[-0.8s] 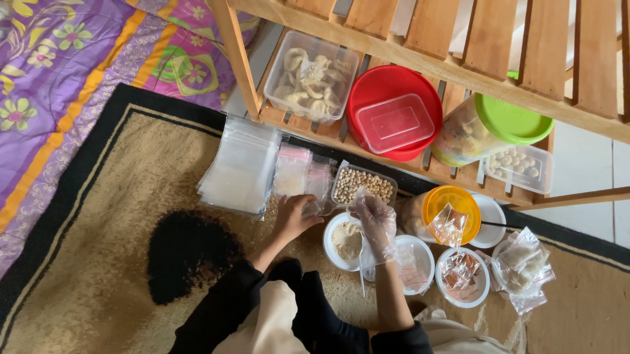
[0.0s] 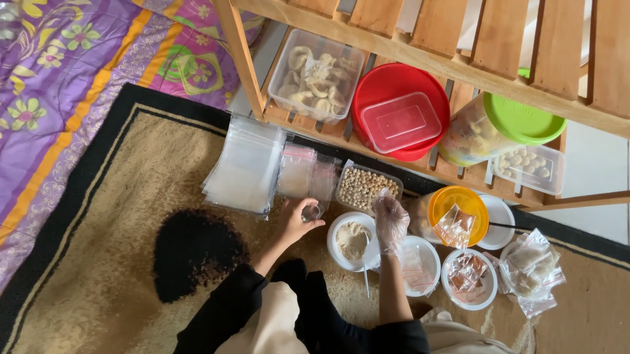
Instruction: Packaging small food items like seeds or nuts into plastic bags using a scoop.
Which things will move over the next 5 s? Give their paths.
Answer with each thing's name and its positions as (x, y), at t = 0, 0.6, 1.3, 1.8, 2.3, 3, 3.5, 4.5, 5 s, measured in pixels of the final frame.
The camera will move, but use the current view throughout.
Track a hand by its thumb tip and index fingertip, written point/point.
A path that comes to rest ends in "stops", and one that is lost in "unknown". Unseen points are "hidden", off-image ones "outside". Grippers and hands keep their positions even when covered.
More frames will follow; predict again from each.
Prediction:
small clear plastic scoop: (370, 198) (368, 201) (341, 211) (339, 211) (361, 204) (366, 193) (365, 194) (365, 204) (334, 212)
right hand: (375, 200)/(376, 200) (384, 203)/(386, 203) (366, 208)/(368, 209) (361, 211)/(363, 210) (376, 208)/(376, 208) (370, 196)/(370, 197) (373, 198)/(368, 199) (389, 203)/(387, 209) (355, 215)/(355, 215)

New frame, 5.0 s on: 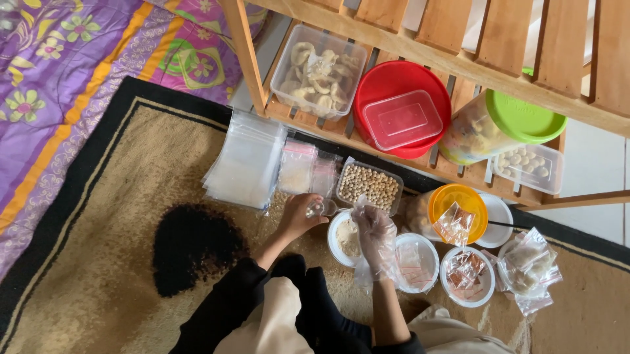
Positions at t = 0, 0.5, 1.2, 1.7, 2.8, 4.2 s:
small clear zip bag: (315, 208) (309, 198) (315, 203) (313, 203) (301, 214) (314, 213)
small clear plastic scoop: (335, 208) (368, 188) (366, 195) (357, 204) (379, 203) (370, 200)
left hand: (329, 222)/(322, 199) (312, 201)/(313, 188) (327, 211)/(319, 194) (328, 211)/(318, 192) (280, 222)/(299, 201) (326, 227)/(324, 206)
right hand: (356, 212)/(356, 212) (383, 194)/(380, 196) (384, 193)/(383, 199) (384, 204)/(383, 209) (408, 195)/(406, 208) (386, 209)/(388, 208)

